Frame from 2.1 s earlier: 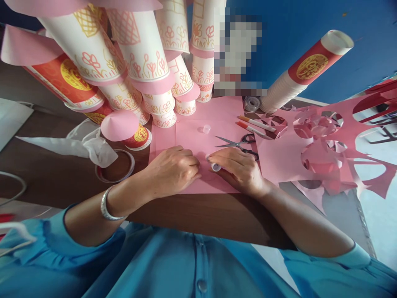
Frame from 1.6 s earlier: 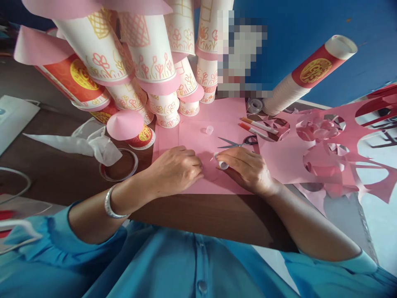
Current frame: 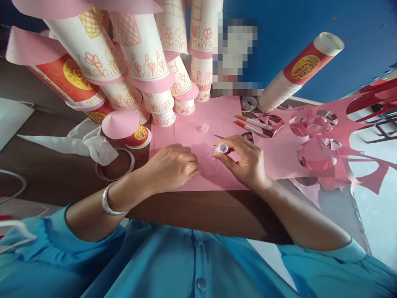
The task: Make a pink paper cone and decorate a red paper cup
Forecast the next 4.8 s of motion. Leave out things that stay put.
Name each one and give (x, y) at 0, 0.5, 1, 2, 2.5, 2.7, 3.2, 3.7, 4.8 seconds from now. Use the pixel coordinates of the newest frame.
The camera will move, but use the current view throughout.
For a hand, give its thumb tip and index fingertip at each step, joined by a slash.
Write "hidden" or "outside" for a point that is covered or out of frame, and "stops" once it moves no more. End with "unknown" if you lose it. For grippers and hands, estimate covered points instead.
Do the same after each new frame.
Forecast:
white glue stick: (222, 149) (221, 147) (241, 135) (218, 147) (242, 132) (241, 135) (238, 150) (229, 137) (239, 127)
right hand: (211, 153)/(215, 153) (213, 151)/(216, 150) (231, 140)/(231, 138) (211, 149)/(212, 149) (250, 128)/(246, 126) (254, 131)/(245, 127) (256, 140)/(237, 144) (251, 139)/(243, 135) (243, 130)/(241, 125)

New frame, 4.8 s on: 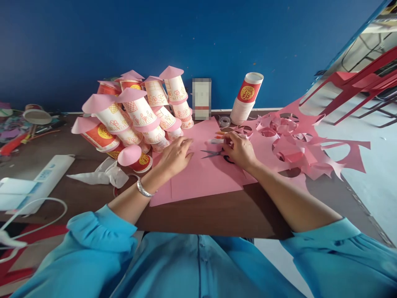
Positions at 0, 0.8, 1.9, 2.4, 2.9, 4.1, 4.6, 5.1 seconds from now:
white glue stick: (217, 141) (207, 143) (210, 141) stops
white marker with red cap: (223, 137) (223, 137) (224, 138) (226, 134) (206, 149) (218, 143) stops
left hand: (190, 151)/(193, 141) (198, 142)/(195, 139) (194, 153)/(199, 143) (195, 151)/(198, 143) (199, 150)/(200, 150) (191, 163)/(189, 162) (195, 150)/(186, 157) unknown
right hand: (222, 143)/(219, 139) (214, 146)/(211, 143) (229, 138)/(221, 136) (230, 135)/(227, 135) (210, 151)/(209, 150) (203, 160)/(204, 152) (204, 157)/(209, 161) (197, 162)/(210, 164)

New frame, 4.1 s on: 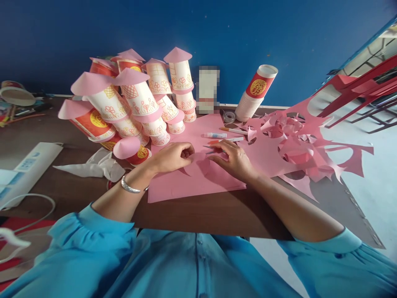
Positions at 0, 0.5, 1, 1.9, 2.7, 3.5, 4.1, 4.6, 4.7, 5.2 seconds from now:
left hand: (193, 159)/(191, 158) (200, 145)/(189, 152) unknown
right hand: (207, 156)/(207, 148) (208, 153)/(213, 158) (202, 158)/(215, 162) (206, 158)/(209, 148) (206, 157)/(210, 148) (202, 158)/(208, 165) (202, 161)/(207, 165) (204, 156)/(211, 163) stops

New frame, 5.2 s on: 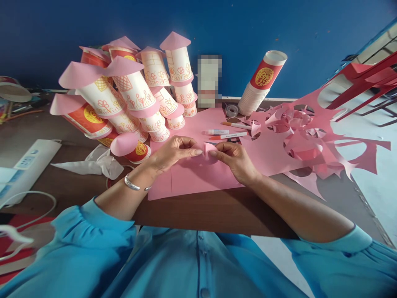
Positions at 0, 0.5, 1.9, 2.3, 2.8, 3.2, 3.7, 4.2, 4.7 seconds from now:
pink paper circle cone: (208, 151) (207, 152) (206, 154) (206, 153) (205, 156) (204, 155) (204, 144) (206, 145) (205, 147)
left hand: (204, 153)/(199, 156) (207, 156)/(200, 160) (208, 159)/(195, 163) (207, 159)/(199, 163) (210, 150)/(197, 162) (202, 143)/(187, 154) (196, 135)/(193, 141) (198, 142)/(188, 149) (197, 139)/(191, 147)
right hand: (207, 151)/(214, 159) (208, 149)/(216, 158) (208, 149)/(213, 158) (207, 149)/(215, 158) (207, 150)/(213, 159) (216, 140)/(218, 156) (214, 145)/(215, 150) (217, 141)/(222, 152) (216, 142)/(219, 152)

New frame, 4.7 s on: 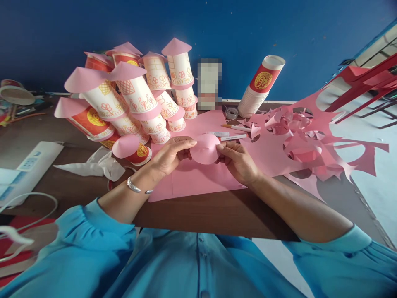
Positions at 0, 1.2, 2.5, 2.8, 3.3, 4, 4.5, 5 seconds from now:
left hand: (197, 142)/(191, 149) (204, 147)/(199, 149) (201, 145)/(193, 150) (206, 150)/(205, 151) (208, 155)/(207, 157) (204, 151)/(199, 156) (208, 156)/(207, 156) (206, 149)/(198, 156)
right hand: (216, 145)/(219, 154) (214, 148)/(215, 156) (214, 149)/(211, 150) (207, 155)/(211, 157) (206, 157)/(209, 159) (209, 155)/(210, 157) (204, 160)/(207, 163) (206, 158)/(207, 162)

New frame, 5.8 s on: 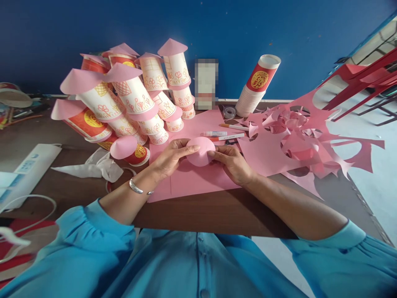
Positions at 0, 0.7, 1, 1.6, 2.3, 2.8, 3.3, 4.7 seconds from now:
pink paper circle cone: (201, 151) (197, 144) (193, 140) (186, 138) (185, 132) (189, 135) stops
black-handled scissors: (225, 145) (225, 145) (221, 147) (223, 148) (208, 146) (205, 147) stops
left hand: (202, 147)/(200, 151) (195, 139)/(193, 142) (190, 135)/(190, 134) (183, 131)/(183, 130) (180, 126)/(185, 123) (184, 130)/(186, 131) stops
right hand: (206, 152)/(209, 161) (214, 145)/(214, 149) (229, 143)/(229, 147) (232, 147)/(228, 147) (210, 157)/(203, 148) (208, 158)/(199, 150) stops

